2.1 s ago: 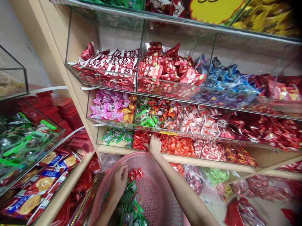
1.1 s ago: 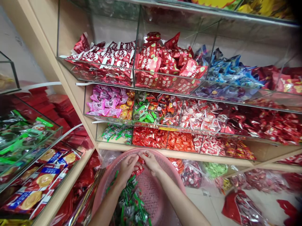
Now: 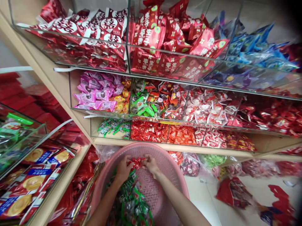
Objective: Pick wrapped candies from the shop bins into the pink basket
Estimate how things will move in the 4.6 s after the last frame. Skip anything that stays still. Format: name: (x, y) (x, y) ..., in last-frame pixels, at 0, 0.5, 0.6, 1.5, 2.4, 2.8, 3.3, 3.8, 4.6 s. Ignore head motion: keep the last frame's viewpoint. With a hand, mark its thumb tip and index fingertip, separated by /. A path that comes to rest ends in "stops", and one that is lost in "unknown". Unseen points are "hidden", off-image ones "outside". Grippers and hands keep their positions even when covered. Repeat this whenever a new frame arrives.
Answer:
red wrapped candy: hidden hidden hidden hidden (150, 130) (146, 145) (145, 159) (145, 160) (144, 162)
left hand: (132, 163)/(132, 158) (131, 161)/(134, 159) (131, 159)/(134, 157) (118, 157)/(117, 151) stops
right hand: (142, 161)/(144, 156) (140, 159)/(142, 154) (140, 159)/(142, 155) (145, 151)/(142, 150) (151, 131)/(148, 128) (148, 143)/(146, 141) (146, 159)/(145, 158) (146, 159)/(148, 156) (150, 142)/(151, 138)

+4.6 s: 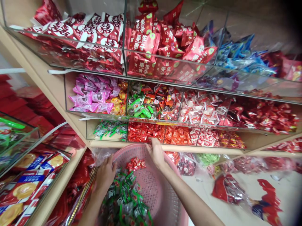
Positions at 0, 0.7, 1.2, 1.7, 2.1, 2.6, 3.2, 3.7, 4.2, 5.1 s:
red wrapped candy: hidden hidden hidden (156, 129) (157, 129) (143, 161) (143, 162) (144, 161) (144, 162) (142, 165)
right hand: (147, 144)/(148, 139) (148, 140)/(155, 131) (153, 138)/(155, 132) (153, 130)/(155, 125) (152, 127)/(156, 124) (142, 157)/(144, 157) (142, 157)/(147, 161) (143, 156)/(149, 161) (144, 157)/(149, 162) (138, 169)/(142, 171)

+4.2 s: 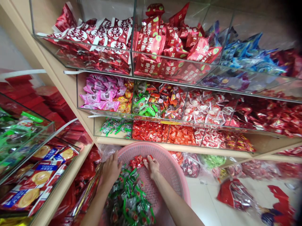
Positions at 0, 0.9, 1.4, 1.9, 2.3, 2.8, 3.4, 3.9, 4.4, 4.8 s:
red wrapped candy: hidden hidden hidden hidden hidden hidden hidden (152, 129) (151, 131) (138, 159)
right hand: (147, 154)/(152, 160) (142, 166)/(145, 168) (138, 171)/(134, 172) unknown

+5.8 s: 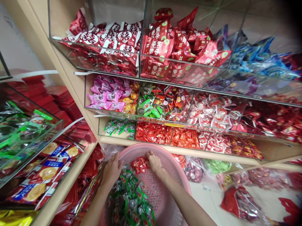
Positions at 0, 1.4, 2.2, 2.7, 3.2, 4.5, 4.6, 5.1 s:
red wrapped candy: hidden (152, 133) (159, 135) (142, 163) stops
right hand: (149, 161)/(147, 157) (151, 134)/(152, 131) (157, 132)/(158, 131) (138, 163)/(140, 163) (137, 161)/(142, 164) (155, 138)/(157, 135) stops

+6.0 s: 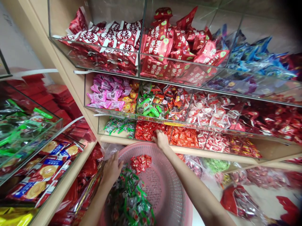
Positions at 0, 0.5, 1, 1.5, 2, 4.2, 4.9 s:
red wrapped candy: (156, 134) (148, 143) (141, 157) (145, 158) hidden hidden (147, 160)
left hand: (121, 160)/(119, 151) (121, 160)/(119, 151) (121, 160)/(119, 151) (121, 160)/(119, 151) (121, 160)/(118, 151) (130, 164)/(131, 164) (134, 165)/(134, 158)
right hand: (154, 137)/(154, 133) (146, 139)/(148, 140) (139, 154)/(141, 158) (143, 156)/(145, 157) unknown

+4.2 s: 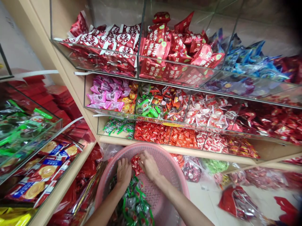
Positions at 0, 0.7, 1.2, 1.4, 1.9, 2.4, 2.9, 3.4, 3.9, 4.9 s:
red wrapped candy: hidden (160, 140) (162, 140) (151, 146) (139, 170) (140, 170) (137, 171) stops
left hand: (129, 165)/(130, 165) (134, 166)/(133, 159) (143, 171)/(145, 167) (147, 179)/(150, 176) (147, 190)/(151, 192) (134, 175)/(134, 171) (135, 179)/(134, 180) (134, 179)/(133, 179) (134, 178)/(135, 175) (126, 170)/(128, 166)

